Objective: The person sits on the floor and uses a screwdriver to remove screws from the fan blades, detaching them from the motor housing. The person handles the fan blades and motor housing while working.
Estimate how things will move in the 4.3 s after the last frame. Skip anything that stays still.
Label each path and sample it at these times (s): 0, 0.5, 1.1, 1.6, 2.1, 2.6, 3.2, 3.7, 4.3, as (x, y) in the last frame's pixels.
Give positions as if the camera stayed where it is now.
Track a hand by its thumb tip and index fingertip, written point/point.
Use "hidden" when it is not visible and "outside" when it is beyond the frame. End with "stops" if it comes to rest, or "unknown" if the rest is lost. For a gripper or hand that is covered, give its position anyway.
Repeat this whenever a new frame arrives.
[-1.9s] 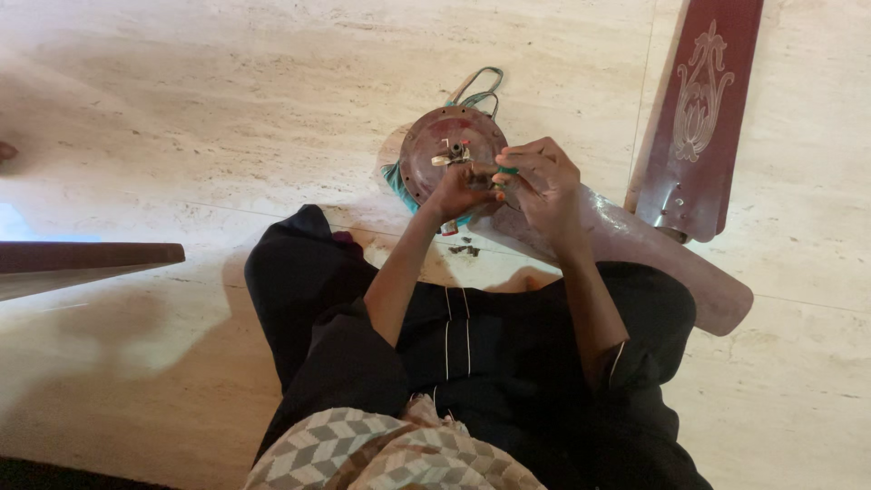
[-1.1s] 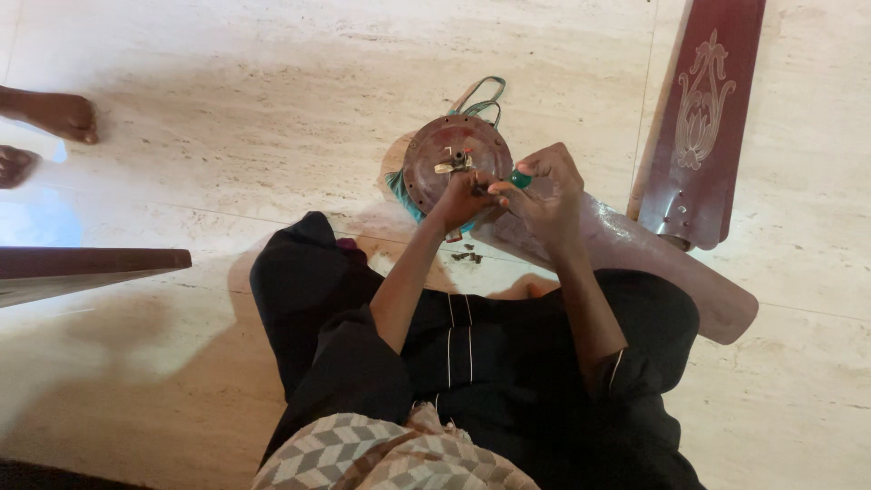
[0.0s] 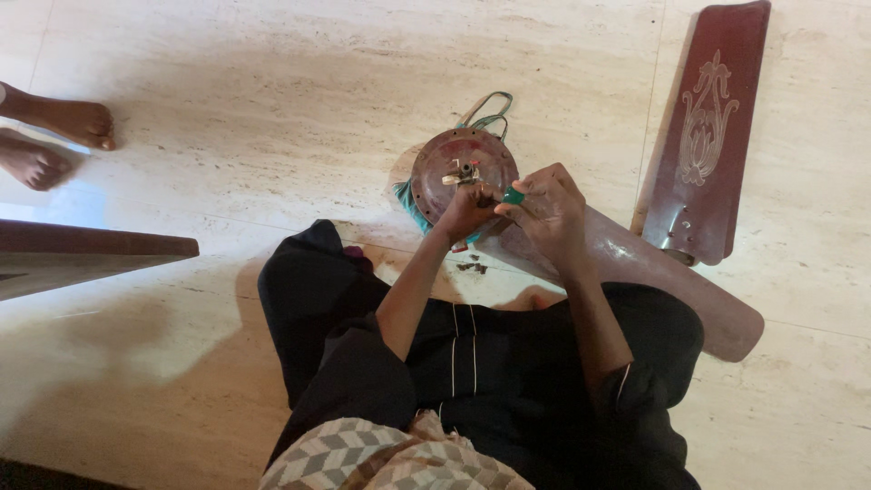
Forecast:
green-handled screwdriver: (510, 196) (515, 189) (503, 194) (521, 182) (510, 186) (521, 185) (511, 189) (516, 184) (516, 202)
right hand: (499, 207)/(516, 188) (501, 195)/(505, 178) (493, 204)/(504, 185) (507, 188)/(506, 169) (502, 202)/(500, 173) (509, 188)/(517, 160) (496, 195)/(506, 169) (506, 185)/(508, 164) (486, 216)/(484, 203)

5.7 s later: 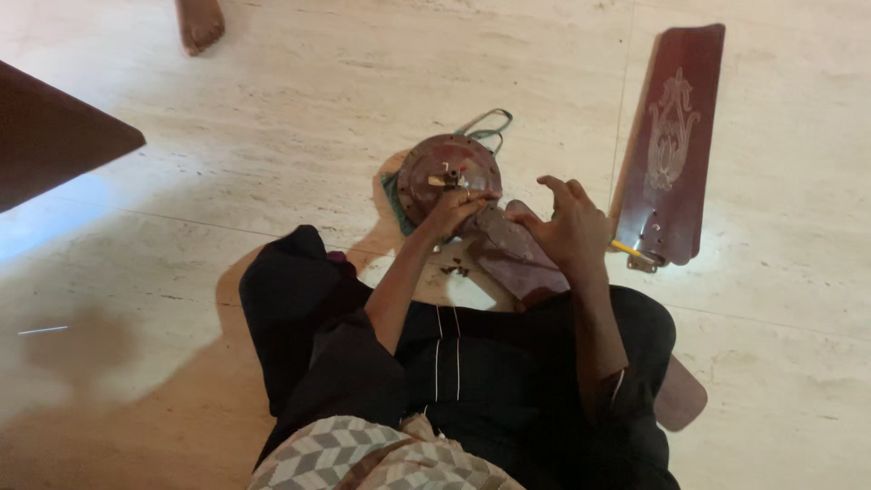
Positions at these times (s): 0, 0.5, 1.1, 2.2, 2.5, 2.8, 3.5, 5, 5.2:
green-handled screwdriver: (625, 248) (580, 269) (580, 263) (589, 247) (587, 250) (582, 256) (583, 257) (580, 261) (586, 252)
plain maroon fan blade: (582, 302) (593, 289) (612, 275) (619, 258) (620, 260) (619, 263) (620, 264) (615, 269) (614, 269)
left hand: (480, 207)/(494, 200) (481, 191)/(486, 170) (485, 197)/(481, 186) (461, 175)/(461, 167) (466, 176)/(455, 162) (432, 230)/(429, 220) (444, 265)/(442, 258) (496, 188)/(491, 188) (493, 188)/(493, 187)
right hand: (514, 220)/(550, 189) (511, 259)/(522, 209) (507, 266)/(518, 192) (515, 266)/(509, 185) (516, 260)/(512, 186) (513, 256)/(509, 190) (511, 258)/(509, 192) (517, 246)/(510, 197) (522, 216)/(520, 187)

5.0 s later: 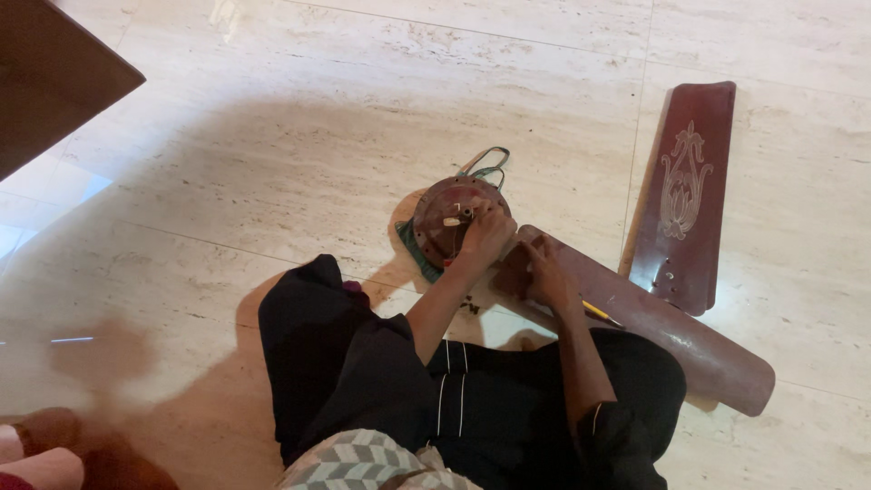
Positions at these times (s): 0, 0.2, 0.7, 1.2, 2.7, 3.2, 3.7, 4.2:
green-handled screwdriver: (593, 309) (600, 301) (603, 311) (601, 309) (555, 254) (550, 244) (562, 239) (547, 242)
left hand: (511, 231)/(506, 231) (508, 231)/(508, 230) (501, 230)/(501, 231) (508, 236)/(506, 234) (504, 252)/(502, 242) (511, 241)/(511, 237) (506, 242)/(513, 224) (504, 245)/(515, 226)
right hand: (530, 289)/(524, 240) (536, 260)/(535, 231) (521, 291)/(541, 238) (522, 292)/(543, 238) (539, 235)/(567, 232) (531, 241)/(559, 214) (550, 235)/(578, 218) (536, 238)/(556, 222)

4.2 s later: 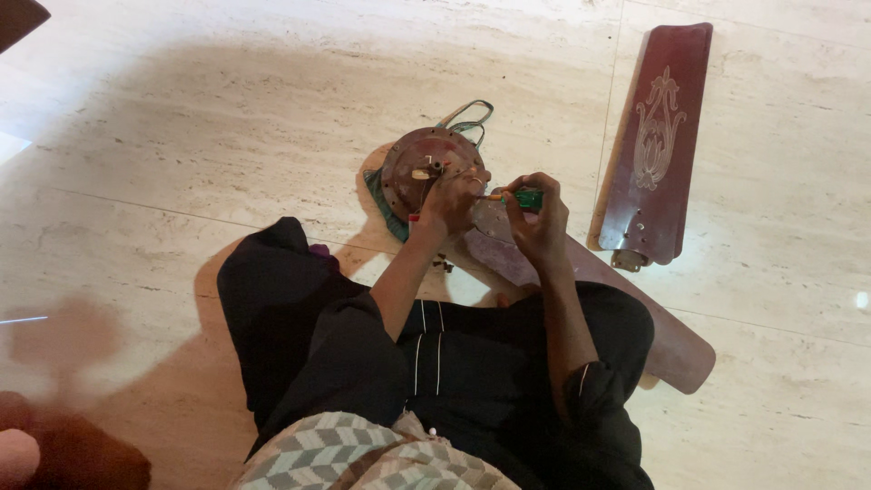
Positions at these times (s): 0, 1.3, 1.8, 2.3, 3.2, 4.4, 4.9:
green-handled screwdriver: (517, 199) (504, 202) (504, 203) (504, 202) (496, 187) (493, 189) (489, 194)
left hand: (473, 200)/(485, 181) (472, 219)/(482, 190) (469, 217)/(473, 199) (472, 214)/(474, 199) (474, 215)/(479, 195) (475, 209)/(476, 196) (477, 200)/(476, 194)
right hand: (506, 194)/(527, 177) (489, 201)/(505, 190) (493, 205)/(506, 194) (492, 202)/(506, 193) (491, 188)/(506, 157) (496, 197)/(502, 175) (491, 203)/(490, 174)

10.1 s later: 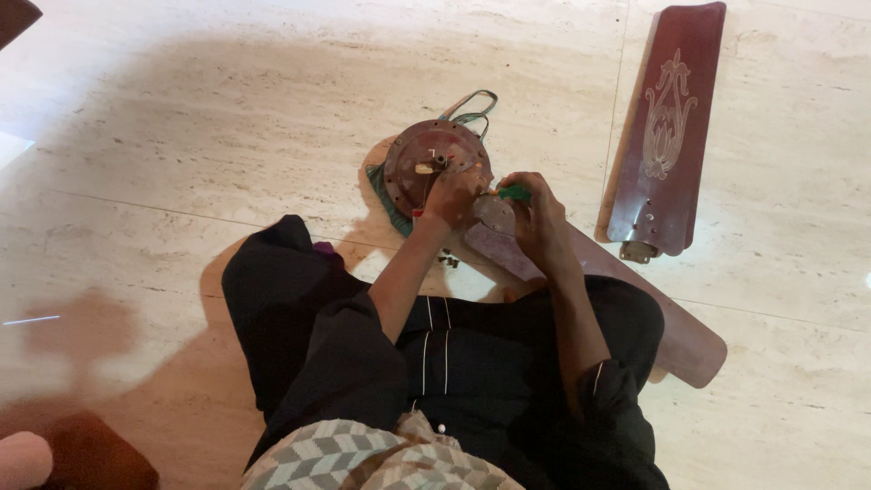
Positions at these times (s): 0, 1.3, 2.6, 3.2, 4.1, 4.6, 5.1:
green-handled screwdriver: (508, 193) hidden (496, 172) (491, 175) (503, 180) stops
left hand: (477, 211)/(480, 196) (478, 208)/(483, 179) (472, 200)/(475, 191) (476, 203)/(470, 195) (502, 192)/(504, 173) (498, 185)/(508, 177) (500, 179)/(514, 160)
right hand: (509, 197)/(512, 176) (491, 202)/(487, 183) (493, 183)/(493, 148) (492, 187)/(503, 154) (477, 186)/(510, 170) (499, 184)/(492, 158) (503, 181)/(502, 153)

